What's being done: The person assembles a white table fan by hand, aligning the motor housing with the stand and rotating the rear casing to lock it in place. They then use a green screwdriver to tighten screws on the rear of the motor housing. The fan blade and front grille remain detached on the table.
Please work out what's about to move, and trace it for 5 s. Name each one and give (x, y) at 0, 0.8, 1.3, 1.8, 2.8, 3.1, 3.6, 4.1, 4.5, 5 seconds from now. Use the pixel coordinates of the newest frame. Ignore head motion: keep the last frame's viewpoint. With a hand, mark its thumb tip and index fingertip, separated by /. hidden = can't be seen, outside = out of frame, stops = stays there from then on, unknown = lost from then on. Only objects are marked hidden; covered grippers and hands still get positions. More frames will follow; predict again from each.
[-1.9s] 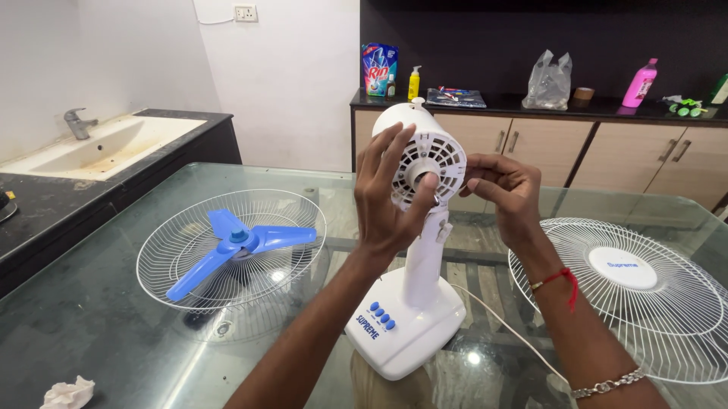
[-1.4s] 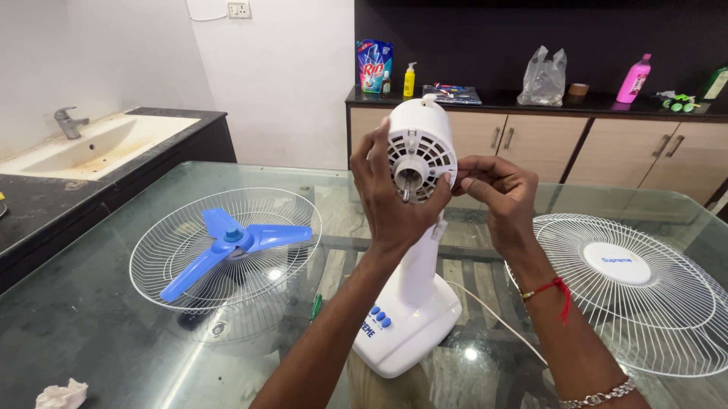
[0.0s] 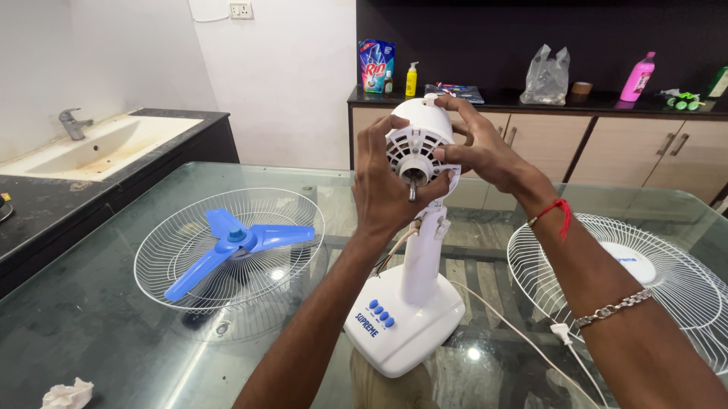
left hand: (447, 175)/(400, 121) (450, 174)/(398, 122) (450, 175)/(400, 123) (446, 176)/(396, 122) (439, 203)/(391, 123) (439, 212)/(388, 126) stops
right hand: (442, 156)/(440, 101) (466, 169)/(464, 131) (450, 163)/(464, 102) (442, 156)/(459, 113) (463, 175)/(463, 140) (457, 189)/(462, 151) (441, 199)/(462, 139) (432, 195)/(458, 118) stops

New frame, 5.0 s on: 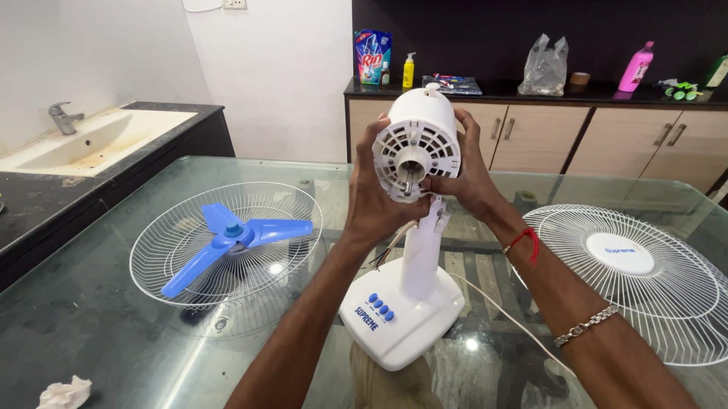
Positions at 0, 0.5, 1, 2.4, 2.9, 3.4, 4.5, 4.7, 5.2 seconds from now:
green screwdriver: hidden hidden hidden hidden hidden hidden (314, 323) (316, 314) (376, 308)
left hand: (429, 201)/(382, 121) (433, 203)/(379, 119) (431, 204)/(380, 118) (435, 200)/(382, 115) (434, 195)/(381, 115) (435, 201)/(381, 122) (338, 230)/(330, 222) (327, 236)/(320, 228) (318, 231)/(312, 223)
right hand: (423, 186)/(453, 109) (442, 206)/(456, 143) (428, 208)/(454, 154) (438, 199)/(464, 94) (429, 188)/(459, 89) (486, 181)/(483, 147) (342, 332)/(303, 317) (335, 332)/(305, 329) (342, 319)/(338, 310)

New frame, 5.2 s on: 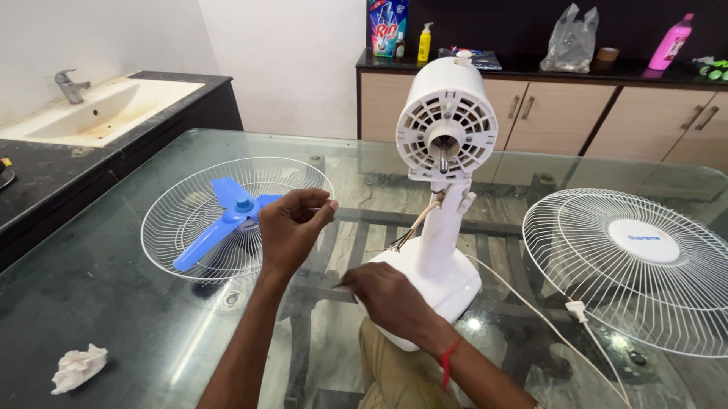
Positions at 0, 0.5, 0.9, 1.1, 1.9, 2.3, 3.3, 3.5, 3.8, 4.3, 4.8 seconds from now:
green screwdriver: (388, 282) (487, 276) (524, 231) (510, 221) (495, 221) (502, 223) (497, 222) (499, 221) (499, 222) (498, 222) (493, 220)
left hand: (332, 203)/(326, 195) (373, 202)/(359, 163) (441, 184)/(364, 118) (459, 187)/(388, 115) (454, 169)/(455, 167) (390, 142)/(362, 94) (424, 80)/(413, 44) (434, 172)/(398, 101) (436, 175)/(368, 83) (451, 182)/(391, 98) (453, 183)/(392, 102)
right hand: (354, 291)/(350, 283) (471, 254)/(488, 236) (498, 217)/(496, 194) (483, 204)/(486, 186) (472, 200)/(478, 192) (481, 200)/(483, 192) (471, 197)/(470, 184) (473, 199)/(471, 186) (471, 203)/(470, 188) (471, 207)/(468, 189) (467, 198)/(465, 187)

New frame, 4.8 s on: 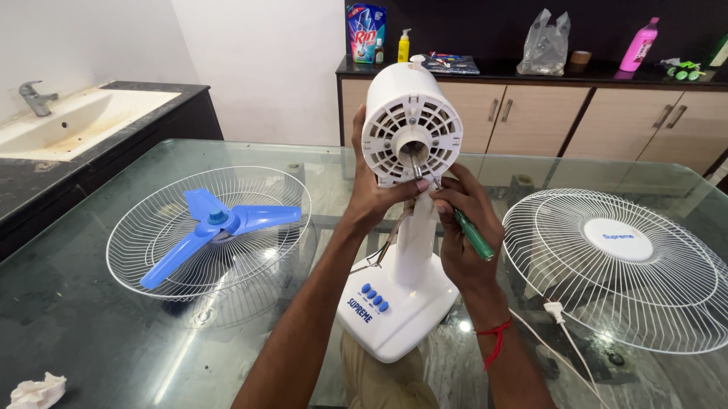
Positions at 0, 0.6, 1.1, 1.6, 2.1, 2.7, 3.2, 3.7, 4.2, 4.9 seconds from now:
green screwdriver: (464, 224) (467, 222) (452, 227) (445, 224) (524, 182) (492, 178) (495, 155) (457, 145) (450, 145) (453, 133)
left hand: (425, 187)/(361, 106) (430, 186)/(359, 112) (423, 187)/(366, 114) (421, 188)/(364, 115) (428, 188)/(399, 140) (407, 187)/(416, 168) (402, 186)/(357, 134) (413, 194)/(352, 116) (415, 192)/(353, 115) (418, 197)/(346, 111)
right hand: (438, 203)/(436, 191) (440, 201)/(437, 192) (431, 196)/(429, 192) (427, 195)/(428, 189) (509, 170)/(482, 179) (427, 188)/(483, 143) (417, 185)/(486, 124) (413, 186)/(450, 125) (414, 186)/(439, 122) (440, 174)/(445, 108)

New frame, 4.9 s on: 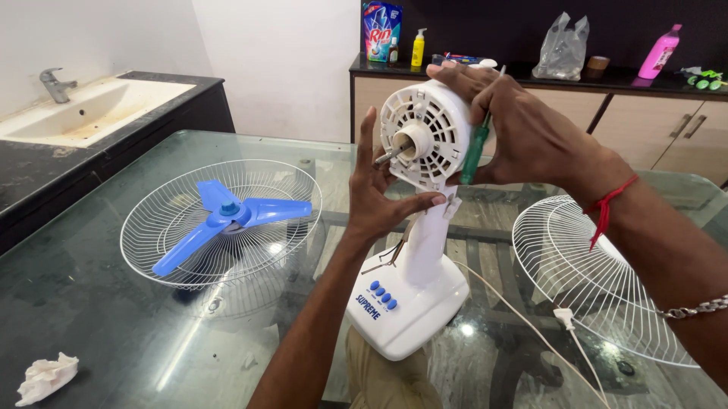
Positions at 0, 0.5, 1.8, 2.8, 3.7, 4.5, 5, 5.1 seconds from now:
green screwdriver: (480, 136) (484, 143) (506, 165) (489, 164) (476, 183) (515, 205) (544, 222) (529, 228)
left hand: (441, 200)/(371, 111) (445, 199)/(385, 117) (433, 191)/(392, 85) (435, 192)/(402, 88) (441, 187)/(398, 88) (452, 187)/(399, 92) (454, 188)/(399, 96) (454, 190)/(397, 99)
right hand: (463, 177)/(474, 110) (440, 169)/(480, 117) (462, 179)/(509, 146) (443, 175)/(499, 143) (441, 191)/(483, 164) (449, 187)/(471, 142) (544, 199)/(526, 183) (515, 195)/(509, 188)

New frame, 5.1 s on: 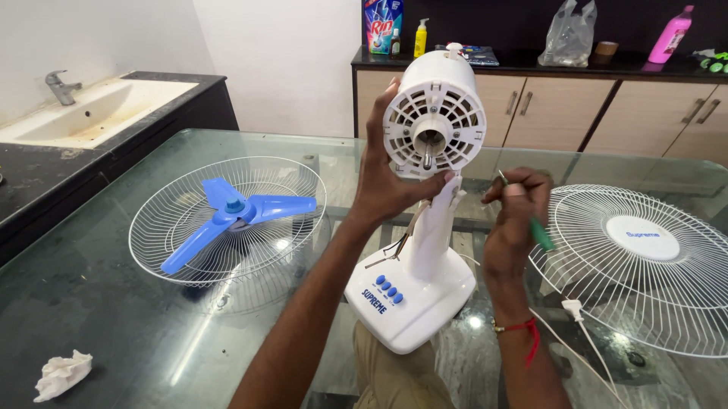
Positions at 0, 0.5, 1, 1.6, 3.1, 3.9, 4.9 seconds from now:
green screwdriver: (528, 216) (508, 218) (501, 217) (503, 216) (502, 208) (496, 212) (508, 200)
left hand: (451, 179)/(391, 89) (466, 188)/(383, 96) (470, 187)/(383, 98) (467, 182)/(379, 101) (455, 182)/(376, 94) (455, 183)/(378, 90) (461, 179)/(378, 90)
right hand: (513, 183)/(508, 176) (484, 195)/(499, 190) (472, 195)/(482, 191) (486, 202)/(495, 203) (480, 196)/(491, 199) (476, 196)/(488, 206) (484, 191)/(495, 191)

